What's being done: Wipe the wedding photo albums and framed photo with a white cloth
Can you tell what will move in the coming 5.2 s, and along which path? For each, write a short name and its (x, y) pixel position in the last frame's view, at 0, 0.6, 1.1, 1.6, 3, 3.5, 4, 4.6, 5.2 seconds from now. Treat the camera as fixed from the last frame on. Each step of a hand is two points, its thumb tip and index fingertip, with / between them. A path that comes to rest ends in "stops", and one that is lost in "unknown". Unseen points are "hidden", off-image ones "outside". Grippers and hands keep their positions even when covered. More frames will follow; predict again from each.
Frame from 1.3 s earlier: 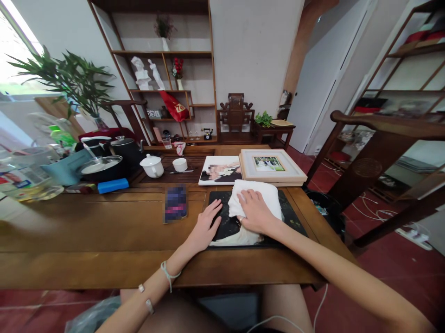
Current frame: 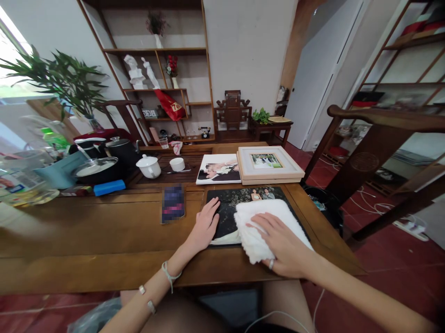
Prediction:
white cloth: (270, 228) (261, 220) (299, 210) (254, 219) (231, 188) (271, 192) (286, 224) (274, 197) (288, 239)
right hand: (262, 257)/(248, 228) (244, 241)/(238, 215) (284, 220)/(281, 206) (239, 243)/(232, 217) (213, 190)/(218, 190) (259, 201)/(253, 197) (275, 243)/(263, 232) (265, 214)/(260, 204) (283, 267)/(261, 235)

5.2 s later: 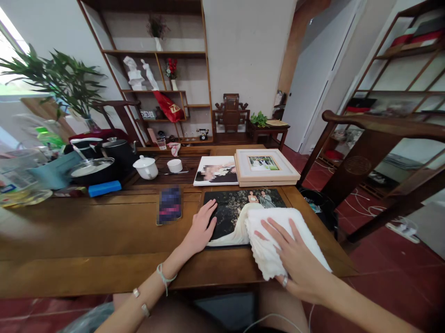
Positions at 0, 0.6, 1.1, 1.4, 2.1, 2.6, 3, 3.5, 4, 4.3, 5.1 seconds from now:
white cloth: (284, 240) (268, 199) (273, 234) (259, 197) (260, 233) (251, 201) (255, 239) (242, 206) (245, 244) (243, 197) (254, 205)
right hand: (279, 268)/(258, 236) (260, 217)/(259, 211) (265, 261)/(253, 240) (250, 214)/(248, 206) (250, 262)/(235, 228) (237, 220)/(236, 203) (236, 270)/(228, 231) (222, 225)/(222, 199) (221, 278)/(219, 232) (226, 204)/(228, 201) (237, 220)/(236, 205)

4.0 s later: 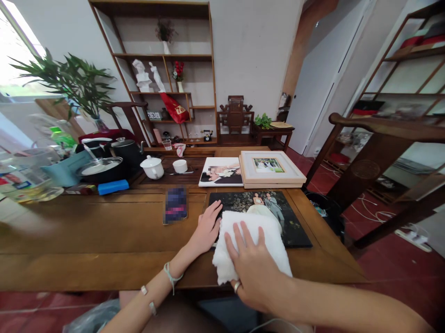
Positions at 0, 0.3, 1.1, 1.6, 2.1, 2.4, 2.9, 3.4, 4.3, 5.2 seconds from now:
white cloth: (251, 246) (249, 199) (259, 207) (255, 221) (258, 223) (261, 237) (269, 208) (274, 216) (248, 239) (236, 194)
right hand: (227, 279)/(224, 233) (232, 205)/(234, 202) (243, 222)/(241, 206) (239, 243)/(233, 215) (240, 247)/(234, 217) (247, 267)/(235, 232) (257, 227)/(251, 209) (265, 236)/(255, 216) (228, 265)/(222, 229) (221, 200)/(224, 197)

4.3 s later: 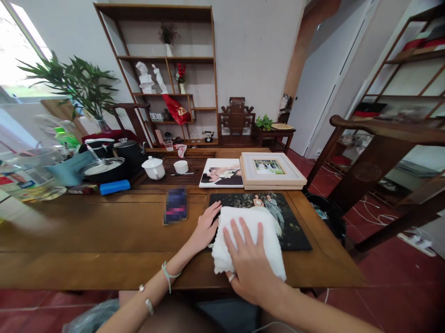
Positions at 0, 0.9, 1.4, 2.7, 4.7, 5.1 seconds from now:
white cloth: (248, 241) (236, 196) (283, 204) (263, 226) (303, 218) (286, 220)
left hand: (218, 217)/(224, 207) (218, 220)/(223, 207) (219, 219)/(225, 206) (199, 199)/(200, 193) (214, 207)/(215, 210) (213, 205)/(213, 210)
right hand: (227, 267)/(222, 230) (220, 201)/(224, 198) (270, 211)/(271, 204) (254, 252)/(240, 218) (307, 231)/(296, 212) (290, 236)/(266, 214)

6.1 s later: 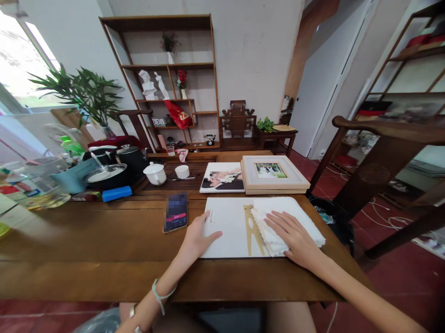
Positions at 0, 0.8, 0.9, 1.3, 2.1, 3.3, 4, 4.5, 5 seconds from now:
white cloth: (286, 226) (286, 225) (286, 225) (285, 224) (284, 201) (277, 206) (282, 218) (284, 220) (279, 209)
left hand: (219, 231)/(210, 213) (219, 232)/(213, 219) (218, 232)/(214, 219) (223, 226)/(224, 214) (219, 222)/(222, 211) stops
right hand: (291, 245)/(264, 220) (289, 244)/(264, 220) (289, 244)/(264, 220) (289, 244)/(264, 220) (287, 216)/(278, 199) (271, 221)/(261, 205) (274, 237)/(260, 211) (274, 240)/(263, 219) (272, 226)/(260, 204)

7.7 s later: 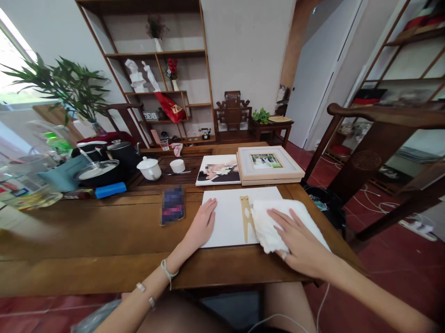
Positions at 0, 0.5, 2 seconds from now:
white cloth: (287, 227) (276, 200) (270, 211)
right hand: (278, 248)/(267, 229) (266, 215)/(261, 204) (257, 225)/(252, 212)

